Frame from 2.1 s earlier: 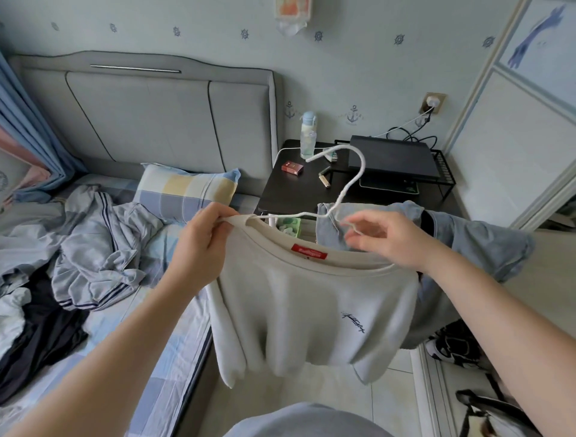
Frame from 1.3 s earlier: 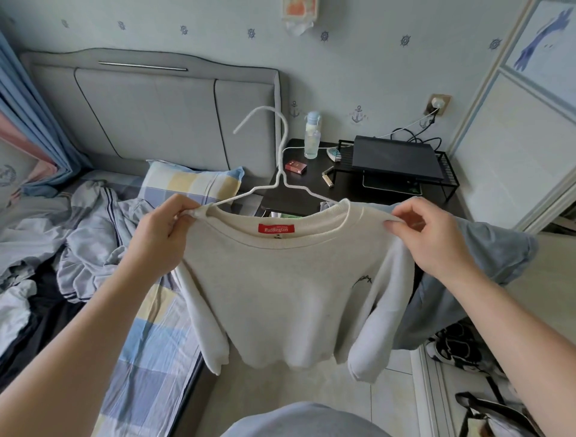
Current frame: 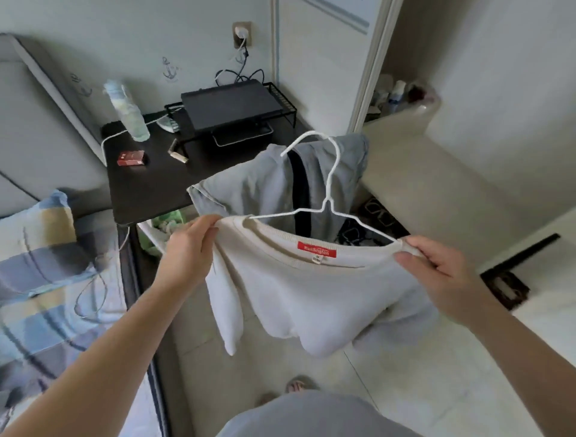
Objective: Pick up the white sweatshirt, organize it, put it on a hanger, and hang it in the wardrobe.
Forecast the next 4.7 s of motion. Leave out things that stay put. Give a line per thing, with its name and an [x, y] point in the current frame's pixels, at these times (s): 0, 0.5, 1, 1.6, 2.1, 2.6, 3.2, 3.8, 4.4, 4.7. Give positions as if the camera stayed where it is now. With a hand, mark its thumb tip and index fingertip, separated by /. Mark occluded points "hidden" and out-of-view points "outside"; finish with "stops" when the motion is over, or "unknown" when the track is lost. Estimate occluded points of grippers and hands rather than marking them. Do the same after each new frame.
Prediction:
white sweatshirt: [311, 293] [398, 308] [491, 235] [497, 117] outside outside outside outside outside outside
white wire hanger: [328, 200] [502, 181] outside outside outside outside outside outside outside outside
left hand: [211, 228]/[218, 220] [342, 173]/[355, 171] [490, 85]/[502, 60] [560, 16]/[561, 10] outside outside outside outside outside outside
right hand: [395, 252]/[395, 260] [543, 292]/[537, 291] outside outside outside outside outside outside outside outside

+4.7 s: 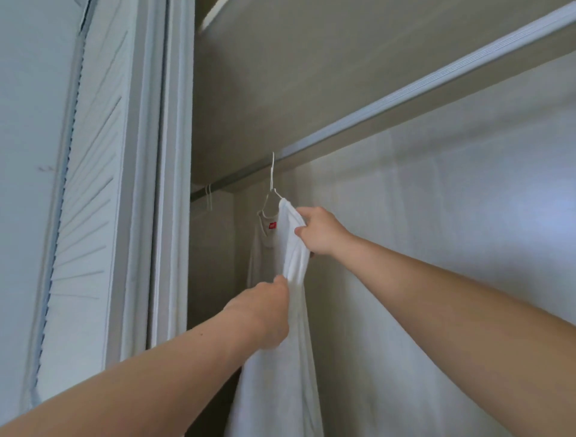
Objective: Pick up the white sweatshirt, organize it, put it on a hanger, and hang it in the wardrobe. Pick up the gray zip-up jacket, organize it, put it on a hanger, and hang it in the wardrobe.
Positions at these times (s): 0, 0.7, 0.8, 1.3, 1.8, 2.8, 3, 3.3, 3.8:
white sweatshirt: [284, 338] [223, 355] [222, 360] outside outside hidden hidden hidden hidden
white wire hanger: [272, 188] [231, 206] [231, 206] [224, 205] hidden hidden hidden hidden hidden
left hand: [275, 321]/[282, 287] [223, 316]/[228, 298] [220, 318]/[224, 305] [254, 412]/[256, 343] unknown
right hand: [304, 230]/[291, 224] [237, 241]/[239, 227] [237, 243]/[238, 230] [258, 280]/[263, 250] unknown

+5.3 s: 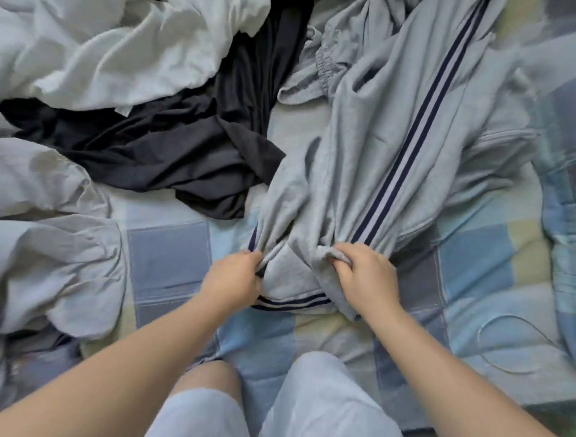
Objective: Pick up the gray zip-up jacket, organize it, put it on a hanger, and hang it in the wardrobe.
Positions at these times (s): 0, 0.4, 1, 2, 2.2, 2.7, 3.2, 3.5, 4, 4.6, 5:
gray zip-up jacket with navy stripes: [378, 171] [343, 213] [363, 188] [368, 200] [356, 225] [365, 232] [360, 224] [362, 218] [317, 279] hidden hidden
left hand: [250, 276]/[253, 273] [216, 298]/[211, 294] [349, 180]/[343, 126] [333, 174]/[339, 146] [340, 227]/[355, 202] [397, 230]/[373, 202] [383, 236]/[369, 187] [388, 228]/[361, 186] [319, 169]/[322, 185] unknown
right hand: [338, 256]/[335, 259] [277, 312]/[277, 291] [391, 147]/[413, 104] [431, 184]/[435, 169] [439, 259]/[435, 265] [492, 206]/[499, 192] [428, 143]/[437, 142] [426, 151]/[437, 129] [349, 282]/[342, 251] unknown

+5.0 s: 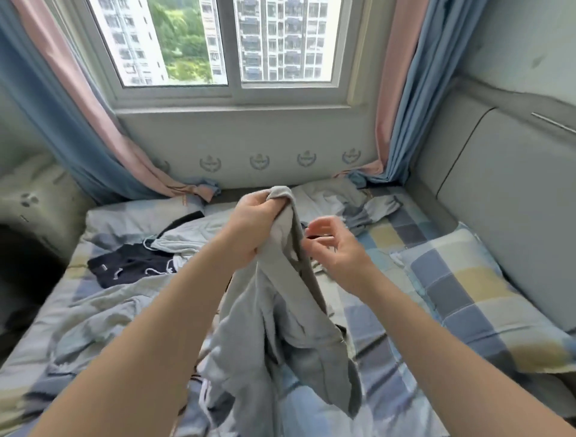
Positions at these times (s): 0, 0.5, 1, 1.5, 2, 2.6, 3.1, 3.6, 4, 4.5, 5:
gray zip-up jacket with navy stripes: [275, 324] [315, 268] [377, 277] [416, 310] [384, 310] [404, 334] [417, 349] [382, 316] [398, 322] [390, 312] [388, 354]
left hand: [286, 195]/[292, 206] [339, 69]/[319, 101] [313, 137]/[309, 152] [359, 189]/[376, 185] [362, 147]/[381, 155] [435, 273]/[419, 271] [397, 226]/[397, 244] [380, 146]/[388, 153] [397, 135]/[403, 134] [354, 156]/[366, 163] [480, 282]/[419, 269]
right hand: [300, 241]/[305, 233] [360, 194]/[364, 200] [405, 175]/[403, 190] [411, 205]/[426, 202] [451, 283]/[447, 287] [441, 220]/[431, 224] [462, 218]/[455, 209] [413, 261]/[414, 264] [380, 252]/[395, 225] [440, 259]/[437, 264] [440, 224]/[431, 226]

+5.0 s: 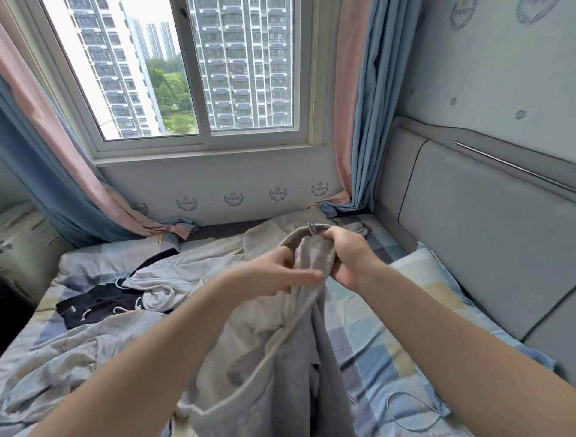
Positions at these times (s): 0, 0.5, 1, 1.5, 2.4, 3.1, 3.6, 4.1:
gray zip-up jacket with navy stripes: [279, 351] [313, 335] [281, 329] [310, 352] [306, 329] [264, 365] [301, 352] [271, 378]
left hand: [327, 275]/[305, 274] [283, 229]/[295, 235] [255, 178]/[270, 186] [274, 257]/[272, 257] [249, 264]/[257, 266] [216, 283]/[217, 296] [249, 366]/[255, 356] [219, 310]/[222, 305]
right hand: [322, 235]/[313, 237] [331, 211]/[317, 208] [308, 303]/[303, 303] [314, 241]/[319, 262] [358, 244]/[362, 240] [283, 273]/[276, 277] [310, 259]/[298, 258] [334, 334]/[331, 339]

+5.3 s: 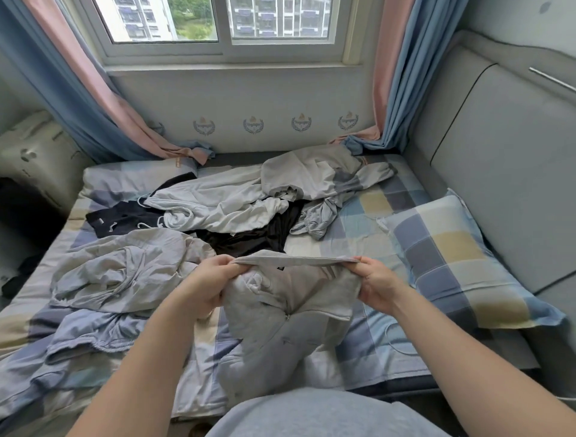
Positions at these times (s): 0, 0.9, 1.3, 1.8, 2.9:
gray zip-up jacket with navy stripes: [284, 320] [310, 310] [303, 315] [288, 344] hidden
left hand: [253, 265]/[249, 273] [280, 267]/[285, 262] [289, 256]/[294, 258] [268, 307]/[267, 308] unknown
right hand: [341, 264]/[338, 261] [357, 264]/[362, 274] [347, 316]/[343, 322] [337, 357]/[328, 349] unknown

